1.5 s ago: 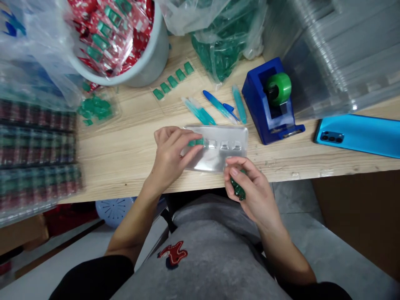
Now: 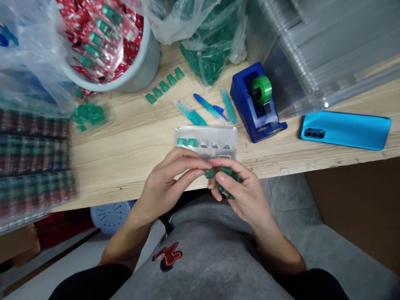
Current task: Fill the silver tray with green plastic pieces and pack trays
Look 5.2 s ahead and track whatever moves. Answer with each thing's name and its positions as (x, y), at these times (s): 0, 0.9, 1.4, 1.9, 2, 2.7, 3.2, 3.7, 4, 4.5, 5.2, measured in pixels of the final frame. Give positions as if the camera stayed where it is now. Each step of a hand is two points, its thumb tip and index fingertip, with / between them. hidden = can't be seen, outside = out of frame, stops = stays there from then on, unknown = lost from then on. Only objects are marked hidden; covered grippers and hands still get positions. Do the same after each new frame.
handful of green plastic pieces: (227, 182) (224, 189) (219, 181) (223, 180) (223, 179) (221, 157) (216, 144) (222, 148) (217, 152) (222, 153) (231, 154)
green plastic piece: (210, 173) (204, 196) (203, 183) (200, 178) (201, 177) (201, 153) (203, 141) (203, 141) (205, 142) (202, 140) (205, 145)
left hand: (202, 171)/(210, 168) (203, 192)/(196, 195) (201, 188)/(199, 183) (196, 176)/(190, 178) (197, 175)/(191, 177) (198, 154)/(196, 148) (198, 138)/(203, 139) (202, 146)/(205, 136) (201, 145)/(205, 138) (199, 142)/(204, 134) (202, 150)/(208, 142)
right hand: (215, 174)/(210, 162) (201, 198)/(211, 194) (204, 182)/(209, 173) (205, 179)/(213, 177) (206, 177)/(216, 175) (207, 154)/(210, 153) (210, 140)/(203, 141) (211, 143)/(205, 138) (210, 145)/(206, 141) (209, 140)/(207, 139) (213, 149)/(208, 147)

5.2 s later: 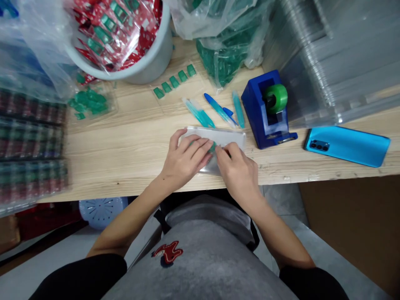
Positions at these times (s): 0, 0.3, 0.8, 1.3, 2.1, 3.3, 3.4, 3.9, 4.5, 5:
handful of green plastic pieces: (240, 160) (246, 161) (233, 186) (224, 187) (222, 186) (226, 186) (226, 185) (226, 188) (221, 189) (227, 198)
left hand: (210, 152)/(216, 145) (212, 149)/(215, 144) (225, 194)/(228, 182) (215, 190)/(219, 180) (206, 186)/(220, 168) (202, 180)/(212, 174) (202, 179)/(213, 173) (205, 187)/(216, 179) (200, 183)/(209, 180) (199, 191)/(209, 187)
right hand: (220, 152)/(215, 149) (229, 152)/(224, 148) (239, 160)/(217, 161) (233, 162)/(208, 162) (208, 195)/(209, 166) (218, 188)/(208, 168) (218, 189)/(210, 168) (220, 191)/(212, 169) (208, 190)/(212, 181) (211, 199)/(217, 186)

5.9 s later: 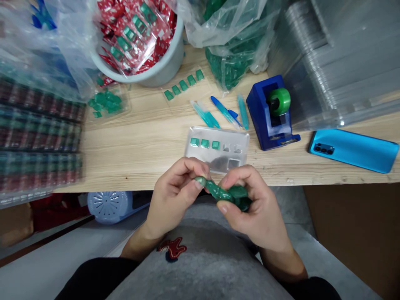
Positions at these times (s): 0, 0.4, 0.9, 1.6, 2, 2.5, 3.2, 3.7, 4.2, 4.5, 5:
handful of green plastic pieces: (236, 196) (242, 187) (240, 184) (230, 189) (229, 190) (240, 192) (239, 181) (231, 193) (242, 194) (239, 196) (285, 168)
green plastic piece: (209, 186) (214, 187) (209, 179) (210, 177) (207, 174) (213, 191) (200, 180) (202, 193) (212, 183) (212, 192) (167, 205)
left hand: (204, 179)/(205, 179) (202, 176)/(209, 175) (204, 177)/(207, 177) (197, 176)/(201, 171) (197, 175)/(198, 170) (198, 195)/(205, 198) (184, 188)/(190, 181) (200, 199)/(206, 203) unknown
right hand: (219, 201)/(225, 190) (220, 199)/(225, 178) (214, 182)/(214, 177) (225, 176)/(211, 166) (213, 182)/(205, 168) (224, 181)/(213, 185) (224, 177)/(212, 177) (214, 184)/(209, 188) (223, 183)/(213, 179) (220, 186)/(212, 187) (273, 155)/(266, 155)

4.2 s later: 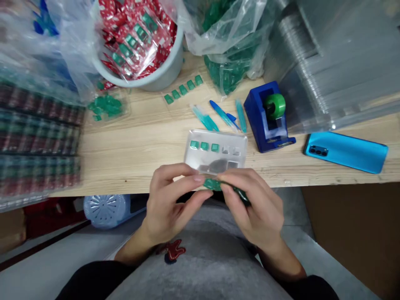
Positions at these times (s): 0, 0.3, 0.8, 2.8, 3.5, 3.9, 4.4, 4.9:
handful of green plastic pieces: (240, 194) (238, 196) (280, 168) hidden (232, 214) (234, 215) (230, 196) (231, 204)
green plastic piece: (212, 184) (212, 193) (169, 206) hidden (216, 209) (215, 213) (214, 189) (212, 189)
right hand: (222, 184)/(212, 181) (219, 187)/(212, 188) (269, 157)/(262, 156) (230, 194)/(225, 190) (221, 213)/(219, 212) (216, 211)/(217, 204) (214, 194)/(210, 184) (217, 194)/(214, 196)

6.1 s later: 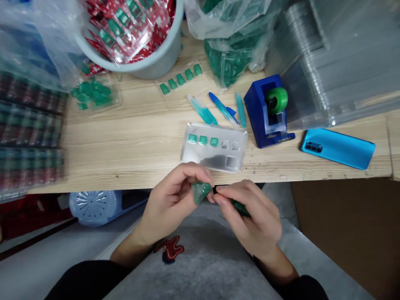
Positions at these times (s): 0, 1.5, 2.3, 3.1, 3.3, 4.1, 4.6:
handful of green plastic pieces: (240, 207) (236, 209) (247, 152) (255, 152) (259, 165) (248, 168) (248, 184)
green plastic piece: (201, 193) (204, 193) (226, 144) stops
green plastic piece: hidden hidden hidden hidden hidden (237, 170) (227, 175)
left hand: (206, 188)/(210, 184) (204, 187)/(203, 189) (199, 168)/(205, 160) (196, 157)/(204, 153) (226, 147)/(222, 141) (225, 169)/(237, 158) (222, 182)/(228, 177)
right hand: (215, 197)/(211, 196) (210, 208)/(203, 185) (231, 149)/(228, 144) (236, 147)/(237, 138) (253, 156)/(251, 144) (240, 173)/(238, 148) (236, 186)/(237, 152)

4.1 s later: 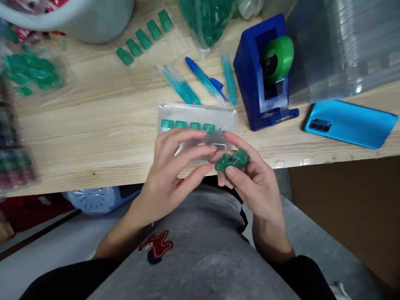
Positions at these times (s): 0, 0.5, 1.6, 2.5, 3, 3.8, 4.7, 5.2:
clear plastic blister tray: (197, 132) (197, 132) (197, 132) (199, 131) (193, 133) (200, 136) outside outside
handful of green plastic pieces: (236, 161) (232, 185) (251, 142) (258, 146) (258, 156) (258, 169) outside hidden
green plastic piece: (195, 127) (195, 127) (195, 127) (195, 127) (195, 127) (195, 127) outside outside
green plastic piece: (209, 128) (209, 128) (209, 128) (209, 128) (209, 128) (209, 128) hidden outside
green plastic piece: (222, 163) (207, 172) (227, 130) (227, 129) (227, 129) (227, 129) hidden outside
left hand: (207, 163)/(220, 148) (202, 180)/(207, 175) (181, 148)/(183, 148) (202, 135)/(203, 109) (172, 156)/(176, 155) (189, 152)/(193, 155) (160, 131)/(174, 128) (189, 145)/(204, 143)
right hand: (225, 168)/(224, 134) (218, 186)/(216, 143) (231, 138)/(225, 128) (238, 141)/(237, 118) (210, 129)/(208, 125) (238, 159)/(236, 150) outside unknown

